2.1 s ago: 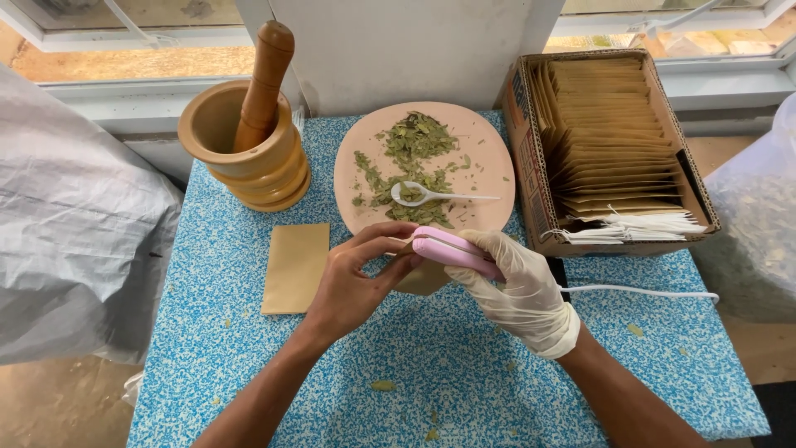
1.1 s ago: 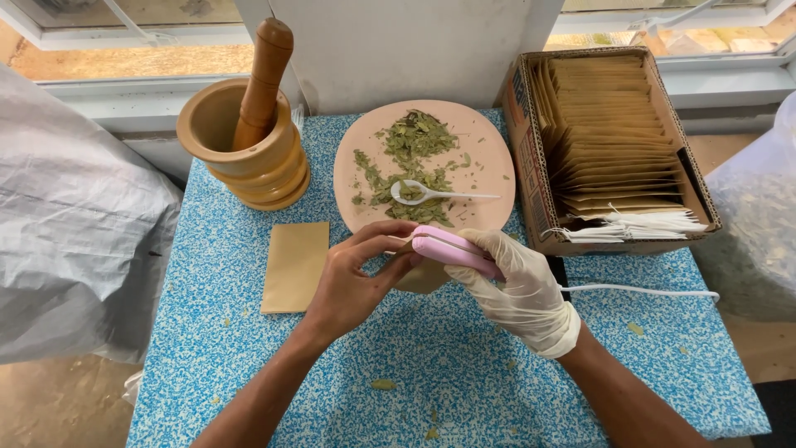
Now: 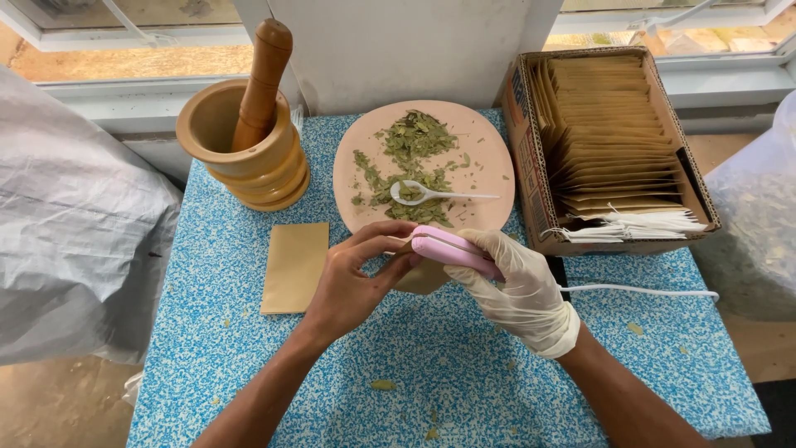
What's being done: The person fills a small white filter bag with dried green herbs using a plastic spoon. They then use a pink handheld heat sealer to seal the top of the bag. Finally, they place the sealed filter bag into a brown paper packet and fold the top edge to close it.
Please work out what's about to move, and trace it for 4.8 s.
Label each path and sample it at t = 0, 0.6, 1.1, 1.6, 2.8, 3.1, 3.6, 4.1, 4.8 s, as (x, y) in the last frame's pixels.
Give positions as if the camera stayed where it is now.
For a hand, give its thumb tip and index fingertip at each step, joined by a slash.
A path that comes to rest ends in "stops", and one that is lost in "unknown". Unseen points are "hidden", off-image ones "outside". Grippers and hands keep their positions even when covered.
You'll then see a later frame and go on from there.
pink handheld heat sealer: (476, 259) (477, 259) (476, 258) (477, 258) (475, 259) (469, 266) (472, 262) (471, 261) (494, 250)
right hand: (446, 259)/(456, 236) (446, 259)/(456, 237) (447, 259)/(457, 235) (446, 259)/(456, 237) (445, 262)/(457, 238) (437, 268)/(450, 242) (440, 267)/(451, 238) (441, 264)/(454, 237) (449, 254)/(471, 204)

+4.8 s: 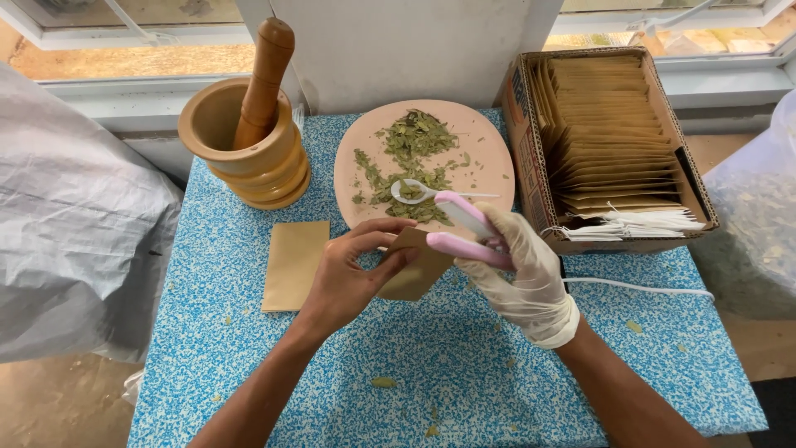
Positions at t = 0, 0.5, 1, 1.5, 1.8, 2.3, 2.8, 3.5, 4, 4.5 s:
pink handheld heat sealer: (495, 246) (520, 237) (600, 291) (639, 317) (641, 317) (635, 313) (639, 314) (634, 328) stops
brown paper packet: (414, 264) (412, 258) (413, 261) (409, 256) (407, 256) (403, 256) (404, 255) (463, 248) (550, 117) (602, 48)
left hand: (414, 255)/(417, 247) (405, 250)/(408, 239) (405, 251)/(407, 240) (400, 243)/(402, 239) (397, 241)/(402, 233) (396, 242)/(399, 234) (397, 241)/(400, 229) (465, 264)/(474, 241) (554, 102)/(546, 117) (594, 55)/(590, 74)
right hand: (450, 251)/(472, 202) (495, 246)/(530, 193) (570, 307)/(595, 254) (616, 334)/(642, 283) (616, 332)/(645, 282) (610, 330)/(640, 274) (602, 316)/(617, 265) (461, 259)/(444, 229) (590, 118)/(633, 70) (546, 146)/(549, 124)

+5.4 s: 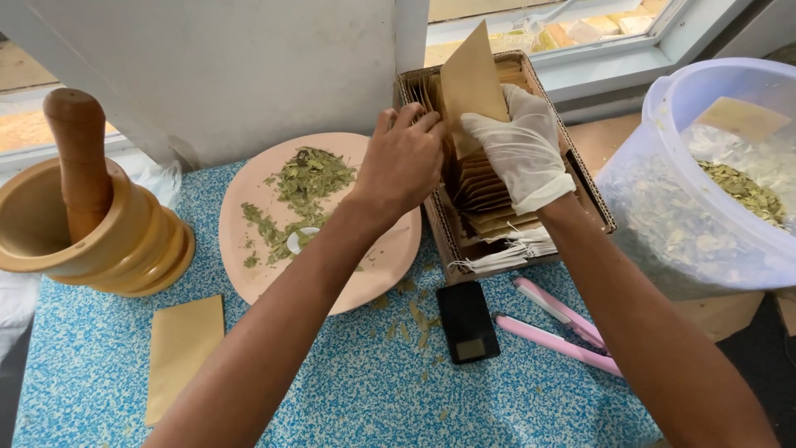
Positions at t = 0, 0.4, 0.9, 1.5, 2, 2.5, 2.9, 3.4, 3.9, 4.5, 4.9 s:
brown paper packet: (473, 90) (455, 94) (445, 92) (436, 108) (436, 111) (439, 113) (441, 115) (445, 119) (439, 115) (439, 114) (439, 125)
left hand: (437, 144)/(445, 132) (439, 141)/(439, 136) (438, 140)/(435, 134) (437, 142)/(436, 133) (436, 144)/(427, 124) (431, 128)/(428, 121) (425, 122)/(417, 128) (429, 123)/(422, 123) (422, 116)/(413, 106) (425, 118)/(426, 95) (409, 186)/(414, 164)
right hand: (447, 117)/(468, 101) (439, 124)/(454, 105) (440, 119)/(448, 97) (445, 116)/(442, 107) (441, 112)/(435, 107) (443, 116)/(434, 116) (443, 117)/(434, 121) (442, 119)/(431, 127) (448, 126)/(443, 131) (442, 127)/(445, 109) (450, 190)/(443, 161)

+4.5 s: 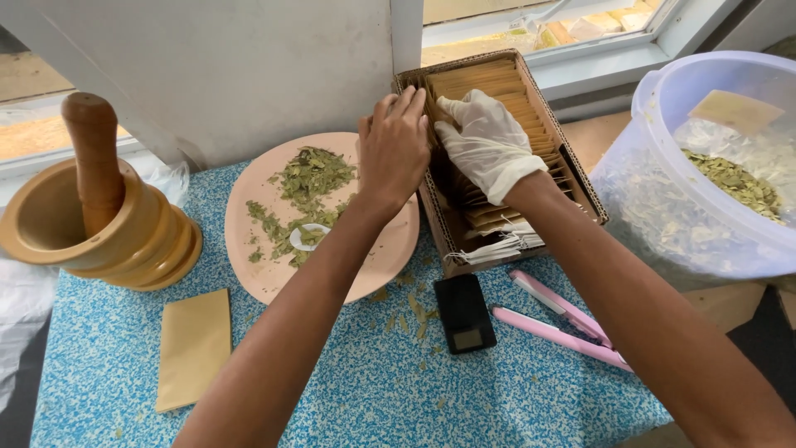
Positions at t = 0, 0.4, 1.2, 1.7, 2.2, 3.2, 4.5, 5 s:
small white filter bag: hidden hidden hidden (506, 252) (503, 246) (492, 232) (310, 260) (304, 281)
left hand: (421, 116)/(422, 94) (407, 182)/(411, 160) (425, 272)/(426, 252) (487, 250)/(475, 250) (484, 244)/(478, 244) (483, 230)/(482, 214) (316, 239)/(322, 232) (298, 266)/(307, 261)
right hand: (438, 124)/(441, 107) (445, 185)/(438, 157) (458, 261)/(447, 247) (491, 268)/(486, 242) (492, 253)/(487, 229) (507, 217)/(502, 213) (315, 241)/(314, 237) (308, 267)/(316, 259)

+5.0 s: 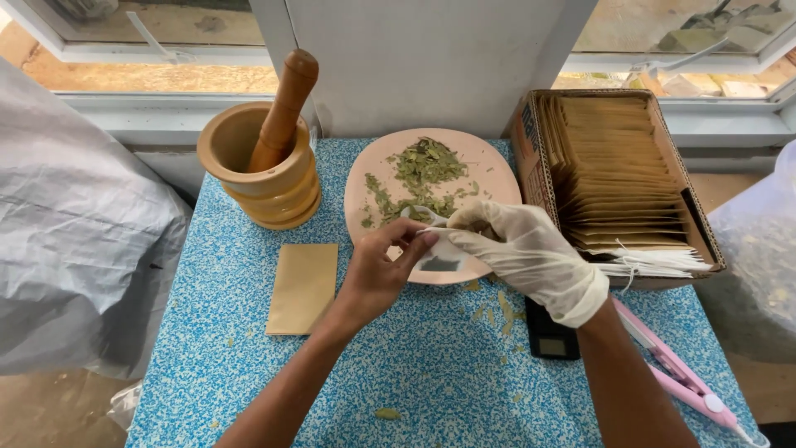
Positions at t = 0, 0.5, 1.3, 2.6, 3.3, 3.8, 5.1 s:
small white filter bag: (442, 249) (443, 260) (451, 291) (455, 293) (453, 272) (454, 270) (465, 267)
left hand: (435, 235)/(437, 234) (435, 238)/(441, 247) (448, 262)/(442, 284) (457, 292)/(457, 255) (453, 273)/(449, 268) (451, 261)/(449, 236) (452, 268)/(454, 268)
right hand: (446, 238)/(448, 234) (464, 249)/(470, 216) (447, 270)/(448, 261) (452, 270)/(451, 241) (466, 260)/(467, 231) (463, 253)/(466, 231) (462, 257)/(464, 238)

